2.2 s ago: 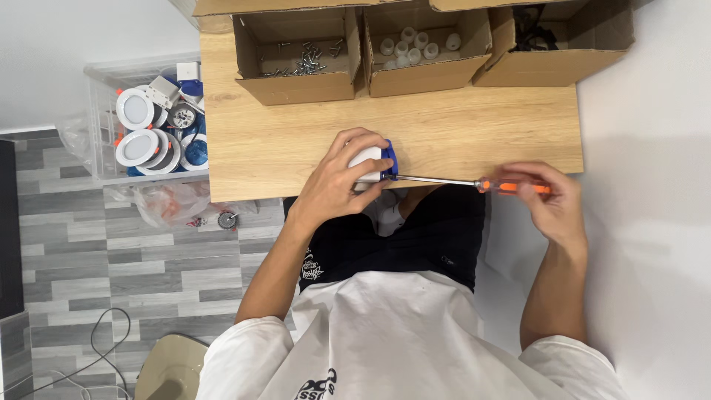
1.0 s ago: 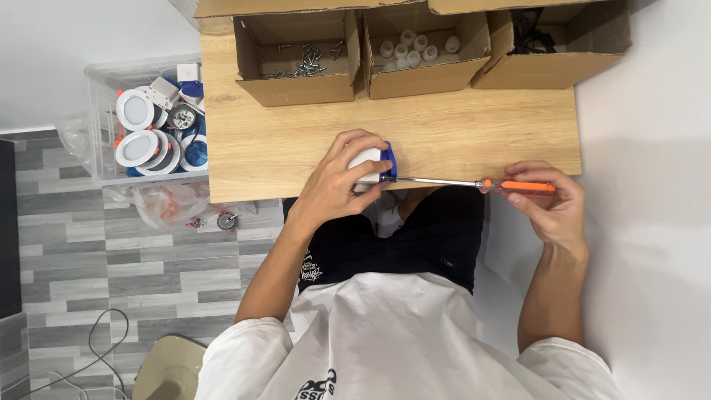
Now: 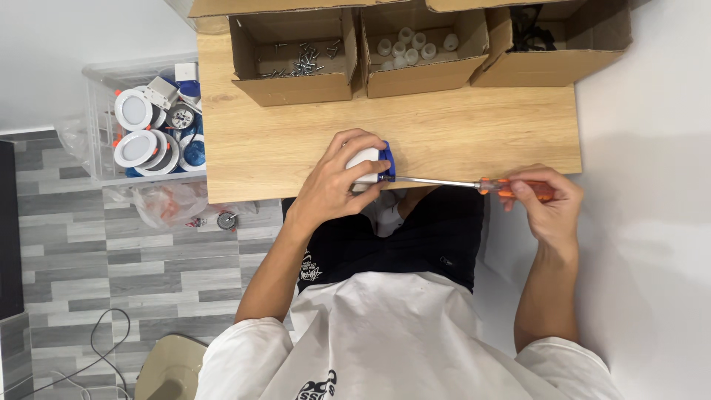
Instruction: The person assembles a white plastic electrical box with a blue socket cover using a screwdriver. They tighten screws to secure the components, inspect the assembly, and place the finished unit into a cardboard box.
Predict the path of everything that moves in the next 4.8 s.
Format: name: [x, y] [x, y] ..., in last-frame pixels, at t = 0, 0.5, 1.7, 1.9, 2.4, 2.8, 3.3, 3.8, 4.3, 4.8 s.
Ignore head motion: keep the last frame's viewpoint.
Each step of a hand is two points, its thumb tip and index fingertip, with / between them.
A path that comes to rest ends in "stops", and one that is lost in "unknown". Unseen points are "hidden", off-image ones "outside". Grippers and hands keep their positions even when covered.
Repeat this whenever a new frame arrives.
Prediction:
orange-handled screwdriver: [475, 184] [473, 184] [476, 181] [475, 180] [484, 185] [487, 186] [486, 161] [471, 156] [461, 139] [457, 140]
blue socket with flip cover: [386, 162] [386, 162] [388, 161] [388, 162] [386, 162] [385, 158] [387, 164] [390, 164] [386, 160] [353, 158]
small metal screw: hidden hidden hidden hidden [388, 175] [390, 178] [296, 58] hidden hidden hidden
left hand: [385, 180]/[389, 169] [386, 182]/[390, 169] [379, 179]/[387, 169] [379, 179]/[387, 170] [387, 174]/[387, 168] [388, 177]/[385, 179] [297, 60]/[285, 63] [402, 191]/[401, 138] [398, 181]/[404, 140] [369, 179]/[368, 136]
right hand: [512, 182]/[511, 176] [516, 179]/[508, 174] [507, 196]/[523, 181] [518, 183]/[512, 172] [527, 193]/[531, 187] [537, 197]/[540, 192] [530, 176]/[538, 173] [501, 171]/[512, 162] [484, 159]/[490, 154] [482, 162]/[487, 157]

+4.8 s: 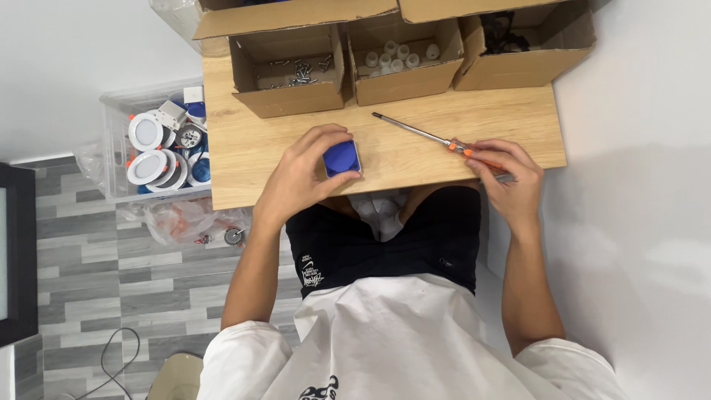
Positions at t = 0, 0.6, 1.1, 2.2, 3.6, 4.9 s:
blue socket with flip cover: [341, 158] [340, 151] [345, 190] [376, 238] [360, 249] outside
black rubber gasket: hidden hidden hidden [384, 237] [551, 32] [506, 107]
left hand: [358, 177]/[354, 137] [359, 170]/[352, 129] [329, 214]/[339, 174] [358, 239]/[378, 214] [336, 226]/[374, 241] outside
right hand: [466, 159]/[470, 154] [467, 161]/[470, 157] [466, 167]/[480, 152] [398, 236]/[395, 229] [568, 45]/[579, 33] [514, 116]/[513, 111]

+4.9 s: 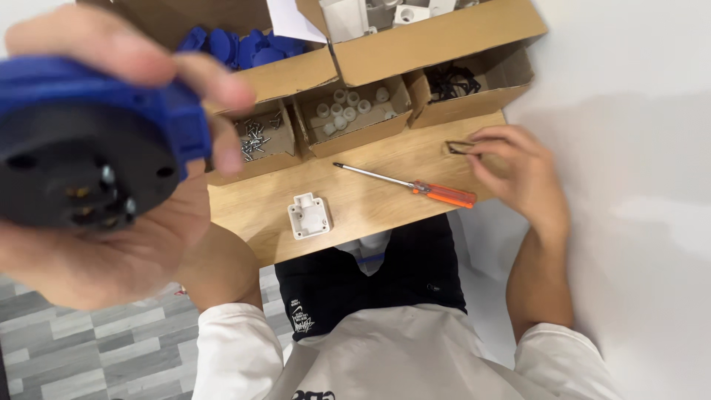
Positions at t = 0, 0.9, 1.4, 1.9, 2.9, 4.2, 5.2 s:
orange-handled screwdriver: [405, 184] [405, 184] [395, 175] [426, 73] [387, 54] [383, 57] [367, 85]
blue socket with flip cover: [89, 144] [153, 94] [161, 96] [70, 121] [59, 69] [98, 49] [78, 65]
left hand: [68, 198]/[155, 85] [27, 92]/[143, 28] [51, 102]/[158, 28] outside/[62, 53] outside/[47, 13] [27, 20]/outside [30, 39]/[76, 22]
right hand: [469, 155]/[468, 152] [387, 177]/[388, 156] [390, 183]/[380, 173] [413, 66]/[393, 84] [336, 28]/[326, 69] [341, 30]/[303, 55] [315, 99]/[278, 82]

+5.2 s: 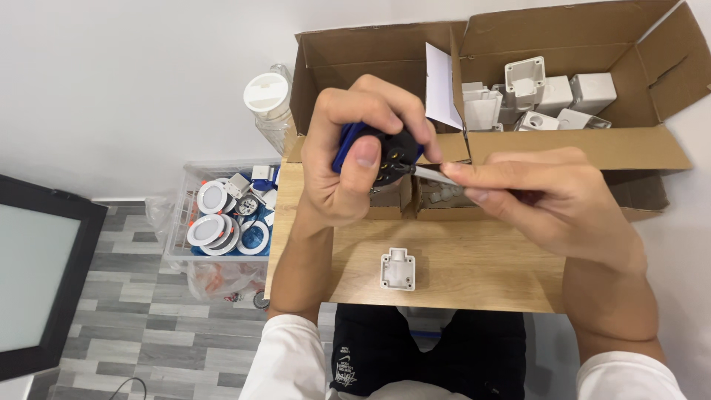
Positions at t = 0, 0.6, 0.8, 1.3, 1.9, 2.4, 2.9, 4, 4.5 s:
orange-handled screwdriver: [517, 189] [531, 177] [533, 177] [524, 179] [552, 148] [574, 166] [569, 182] [547, 165] [552, 166]
blue socket with flip cover: [380, 153] [397, 145] [396, 144] [396, 131] [368, 91] [413, 122] [464, 141] [475, 141] [482, 142]
left hand: [369, 137]/[388, 129] [377, 128]/[395, 113] [371, 127]/[391, 113] [379, 111]/[398, 98] [337, 99]/[357, 59] [428, 176]/[393, 84] [478, 182]/[468, 116] [450, 173]/[472, 96] [465, 176]/[478, 96]
right hand: [476, 192]/[451, 172] [516, 157]/[478, 166] [515, 157]/[476, 167] [491, 170]/[465, 157] [528, 127]/[510, 114] [552, 146]/[533, 133] [513, 175]/[527, 135] [468, 165]/[504, 109] [479, 167]/[508, 109]

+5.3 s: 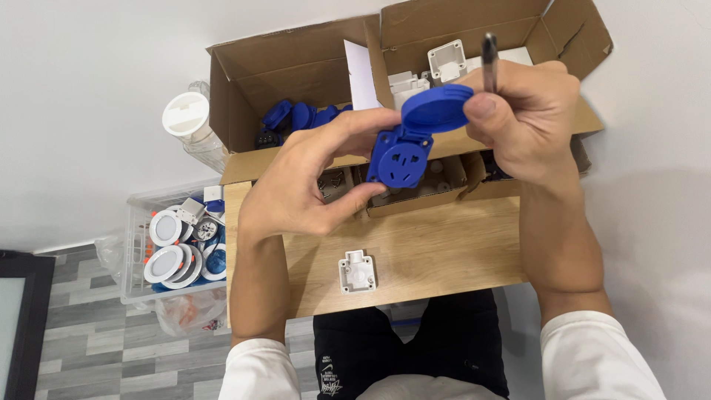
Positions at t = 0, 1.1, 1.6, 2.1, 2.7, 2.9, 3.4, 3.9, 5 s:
orange-handled screwdriver: [491, 80] [474, 151] [467, 147] [483, 145] [475, 149] [474, 151] [485, 160] [511, 178] [502, 172]
blue socket with flip cover: [402, 156] [379, 158] [379, 151] [384, 138] [383, 144] [379, 142] [383, 152] [399, 167] [395, 165]
left hand: [383, 182]/[398, 119] [384, 210]/[380, 114] [387, 181]/[382, 122] [396, 186]/[368, 90] [393, 180]/[378, 123] [391, 178]/[369, 128] [377, 172]/[367, 144] [407, 212]/[371, 139] [402, 207]/[376, 143]
right hand: [473, 93]/[451, 104] [404, 198]/[416, 124] [408, 169]/[407, 105] [413, 149]/[427, 111] [418, 162]/[421, 89] [416, 172]/[415, 92] [415, 173]/[426, 122] [446, 179]/[453, 135] [434, 174]/[441, 134]

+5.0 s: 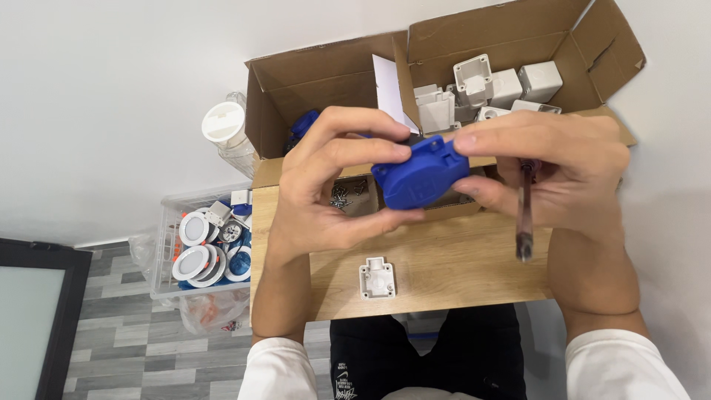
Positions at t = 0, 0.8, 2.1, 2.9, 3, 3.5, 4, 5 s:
orange-handled screwdriver: [527, 183] [446, 219] [442, 218] [492, 220] [498, 220] [502, 219] [492, 222] [500, 197]
white plastic electrical box: [377, 278] [377, 278] [379, 206] [397, 204] [394, 203] [394, 202] [401, 208] [403, 188]
blue socket with flip cover: [420, 173] [329, 96] hidden hidden hidden hidden hidden hidden
left hand: [426, 213]/[404, 152] [346, 113]/[335, 80] [356, 163]/[366, 118] [382, 250]/[386, 162] [373, 247]/[376, 162] [356, 228]/[368, 165] [362, 221]/[375, 175] [364, 216]/[372, 153]
right hand: [458, 183]/[466, 145] [386, 239]/[377, 216] [400, 214]/[387, 194] [434, 207]/[449, 165] [437, 205]/[449, 165] [447, 217]/[443, 165] [436, 224]/[439, 176] [443, 235]/[454, 107]

